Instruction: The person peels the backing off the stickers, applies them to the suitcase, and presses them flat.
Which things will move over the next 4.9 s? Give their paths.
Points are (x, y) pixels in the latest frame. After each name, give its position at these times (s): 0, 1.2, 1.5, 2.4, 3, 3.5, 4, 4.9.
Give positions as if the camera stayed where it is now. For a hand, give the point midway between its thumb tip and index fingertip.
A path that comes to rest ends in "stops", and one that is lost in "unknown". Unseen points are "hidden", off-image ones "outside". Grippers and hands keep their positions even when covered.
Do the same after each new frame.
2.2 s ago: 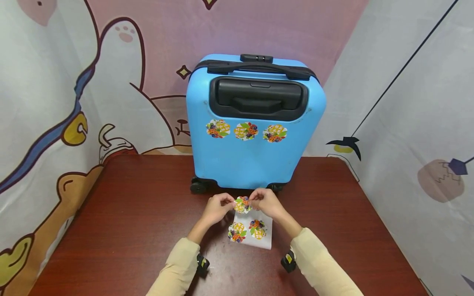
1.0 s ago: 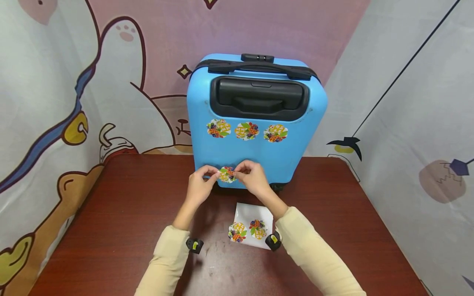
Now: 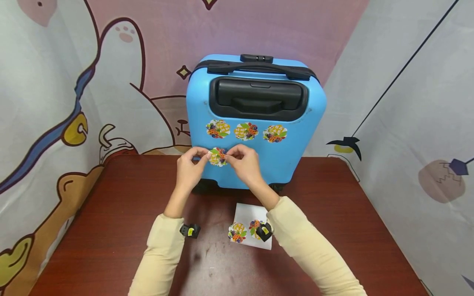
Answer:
round fruit sticker: (217, 157) (218, 149) stops
right hand: (231, 156) (230, 149) (231, 148) (232, 148) (231, 152) (224, 155) (220, 147) (222, 156)

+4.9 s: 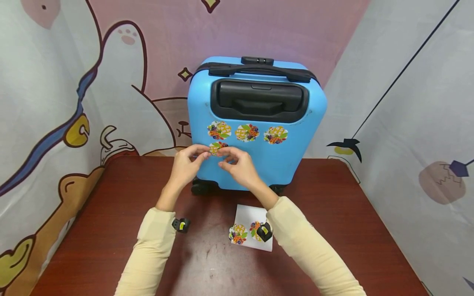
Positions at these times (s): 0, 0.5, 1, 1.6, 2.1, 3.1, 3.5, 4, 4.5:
left hand: (214, 151) (214, 151) (214, 151) (214, 151) (213, 151) (219, 176) (222, 187) (229, 204) (234, 215)
right hand: (223, 157) (222, 148) (226, 164) (222, 148) (226, 161) (246, 180) (256, 190) (271, 204) (279, 217)

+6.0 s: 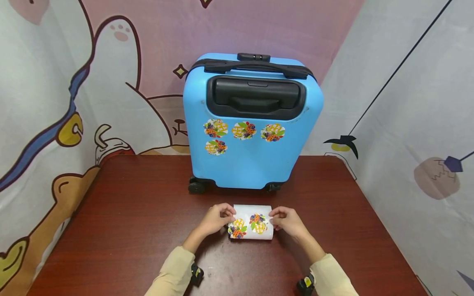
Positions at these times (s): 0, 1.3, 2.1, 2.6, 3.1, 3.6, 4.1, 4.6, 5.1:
right hand: (275, 219) (278, 217) (255, 215) (250, 221) (250, 224) (250, 225) (251, 226) (254, 228) (257, 226)

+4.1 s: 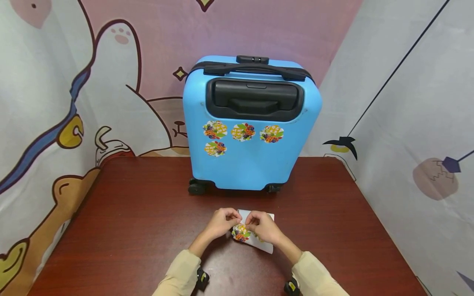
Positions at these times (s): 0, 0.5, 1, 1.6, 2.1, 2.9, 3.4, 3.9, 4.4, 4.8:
round fruit sticker: (241, 233) (243, 235) (245, 231) (245, 221) (245, 216) (240, 191) (237, 175) (237, 165) (240, 156) (240, 154)
left hand: (245, 220) (245, 222) (242, 222) (241, 218) (241, 216) (237, 189) (234, 174) (234, 163) (237, 154) (237, 150)
right hand: (251, 227) (254, 229) (256, 227) (257, 218) (256, 213) (251, 188) (249, 172) (249, 163) (253, 155) (254, 152)

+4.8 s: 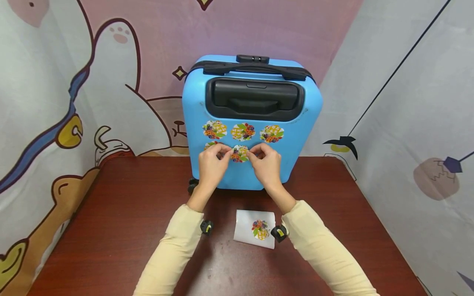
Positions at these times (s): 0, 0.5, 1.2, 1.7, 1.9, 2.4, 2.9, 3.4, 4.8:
right hand: (254, 152) (254, 150) (254, 149) (256, 153) (253, 157) (247, 151) (244, 154) (246, 162) (245, 162)

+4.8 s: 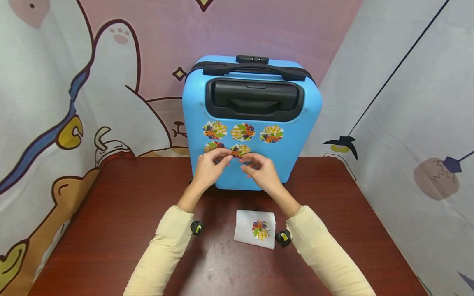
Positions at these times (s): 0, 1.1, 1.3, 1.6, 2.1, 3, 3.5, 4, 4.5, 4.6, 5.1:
left hand: (238, 155) (237, 156) (237, 156) (237, 157) (235, 165) (236, 204) (240, 215) (243, 221) (242, 220) (242, 219) (241, 214)
right hand: (245, 162) (246, 163) (247, 164) (247, 165) (253, 175) (271, 211) (278, 220) (277, 225) (277, 224) (276, 223) (275, 219)

